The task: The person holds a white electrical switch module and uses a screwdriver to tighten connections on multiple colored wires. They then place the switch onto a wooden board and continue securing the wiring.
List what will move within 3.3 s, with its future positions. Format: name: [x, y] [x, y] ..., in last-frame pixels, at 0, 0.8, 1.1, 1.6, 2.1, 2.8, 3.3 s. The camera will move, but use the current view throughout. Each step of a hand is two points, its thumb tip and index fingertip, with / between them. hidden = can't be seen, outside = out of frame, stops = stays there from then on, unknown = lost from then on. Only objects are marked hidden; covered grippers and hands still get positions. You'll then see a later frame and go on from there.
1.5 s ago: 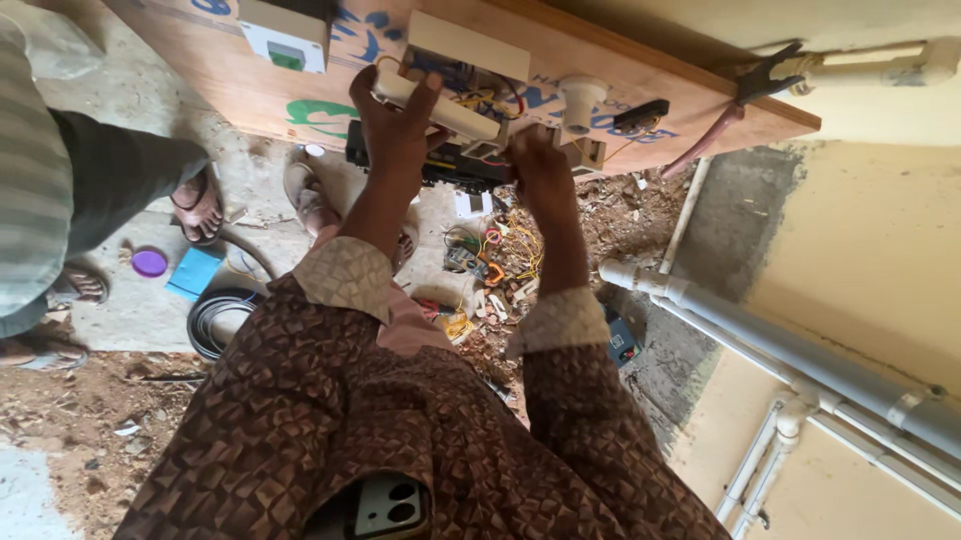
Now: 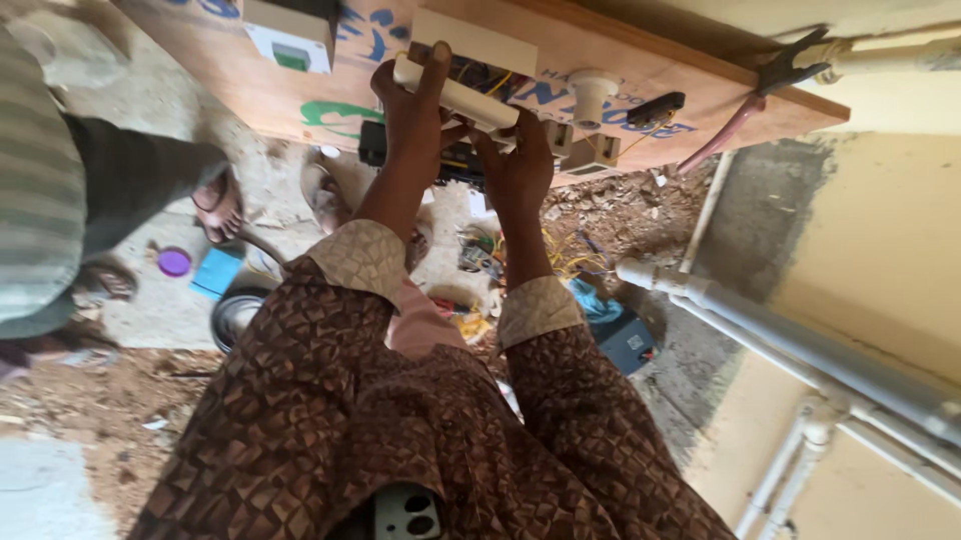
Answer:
white switch module with red indicators: [456, 96] [466, 87] [456, 91] [443, 94] [466, 75] outside outside
left hand: [442, 55]/[400, 56] [447, 51]/[394, 49] [436, 55]/[391, 49] [447, 134]/[409, 52] [414, 51]/[451, 36] [441, 32]/outside [445, 19]/outside
right hand: [472, 133]/[505, 109] [479, 108]/[524, 85] [460, 120]/[476, 78] [465, 113]/[476, 68] [509, 100]/[553, 93] [476, 69]/[502, 64] [496, 45]/[522, 33]

